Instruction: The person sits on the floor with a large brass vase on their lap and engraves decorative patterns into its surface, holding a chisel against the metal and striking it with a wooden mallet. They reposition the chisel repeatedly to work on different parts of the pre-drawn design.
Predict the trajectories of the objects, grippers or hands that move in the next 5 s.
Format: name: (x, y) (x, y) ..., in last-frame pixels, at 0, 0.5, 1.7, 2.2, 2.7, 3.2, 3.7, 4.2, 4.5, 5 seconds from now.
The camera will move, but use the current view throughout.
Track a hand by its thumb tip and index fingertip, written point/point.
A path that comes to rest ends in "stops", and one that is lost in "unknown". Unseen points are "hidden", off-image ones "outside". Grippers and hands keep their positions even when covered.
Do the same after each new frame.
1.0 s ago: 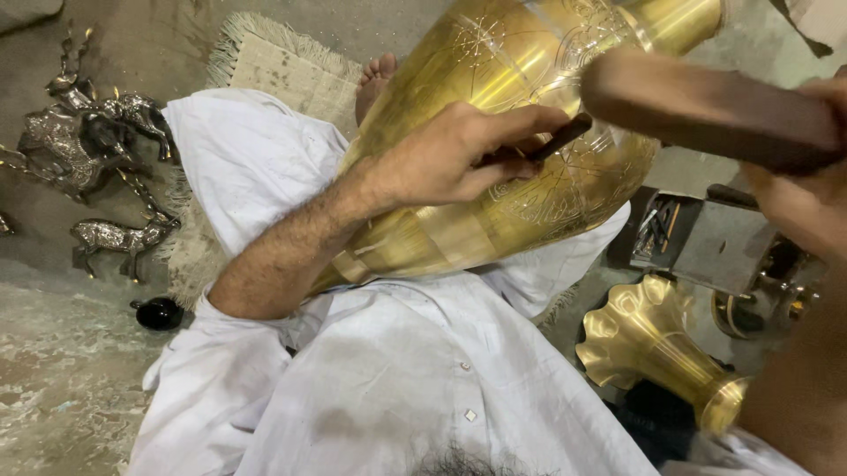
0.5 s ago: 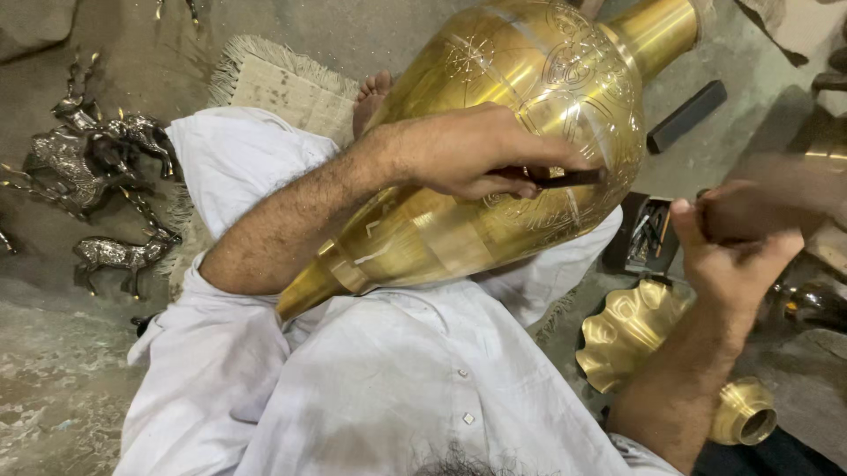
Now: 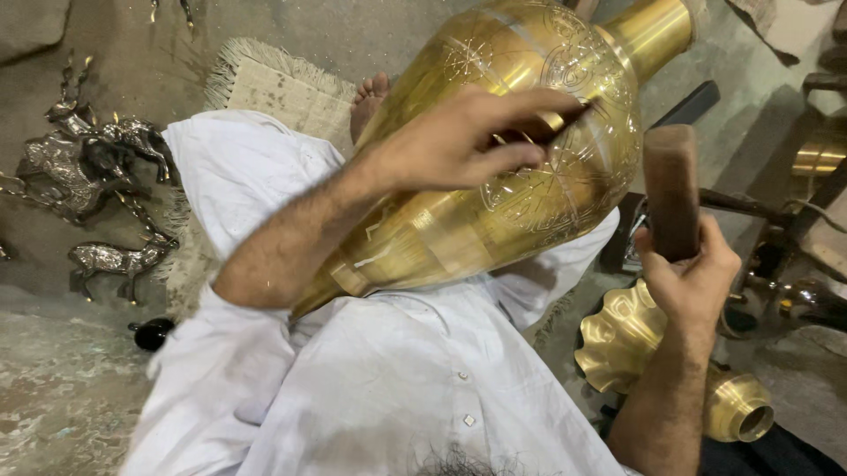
dark metal chisel: (561, 122) (557, 163) (546, 271) (568, 231) (572, 176) (550, 161) (562, 195) (548, 248) (567, 181) (399, 117)
wooden block mallet: (672, 193) (643, 145) (651, 410) (640, 297) (676, 236) (624, 229) (662, 261) (681, 393) (687, 330) (666, 389)
left hand: (546, 159)/(587, 100) (533, 177)/(577, 147) (513, 237)/(539, 260) (525, 213)/(559, 212) (534, 194)/(590, 161) (522, 191)/(567, 139) (527, 209)/(573, 185) (516, 231)/(544, 243) (532, 177)/(594, 177) (404, 152)/(406, 111)
right hand: (639, 232)/(670, 231) (661, 204)/(694, 188) (596, 288)/(625, 308) (624, 291)/(672, 299) (640, 268)/(664, 271) (592, 264)/(617, 265) (635, 282)/(666, 284) (609, 289)/(642, 305) (615, 293)/(637, 303) (677, 329)/(713, 335)

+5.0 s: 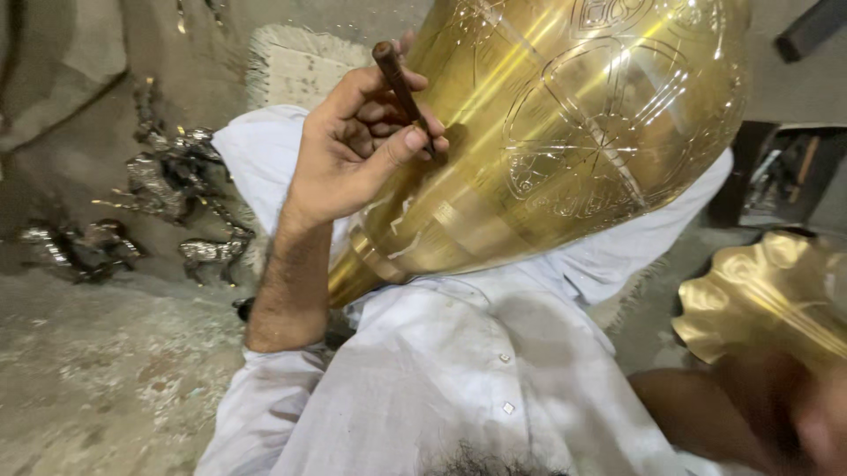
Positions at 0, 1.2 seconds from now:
dark metal chisel: (404, 97) (503, 120)
wooden block mallet: (774, 403) (749, 317)
left hand: (415, 137)/(412, 88) (501, 158)/(510, 92)
right hand: (798, 328)/outside (751, 292)/(803, 297)

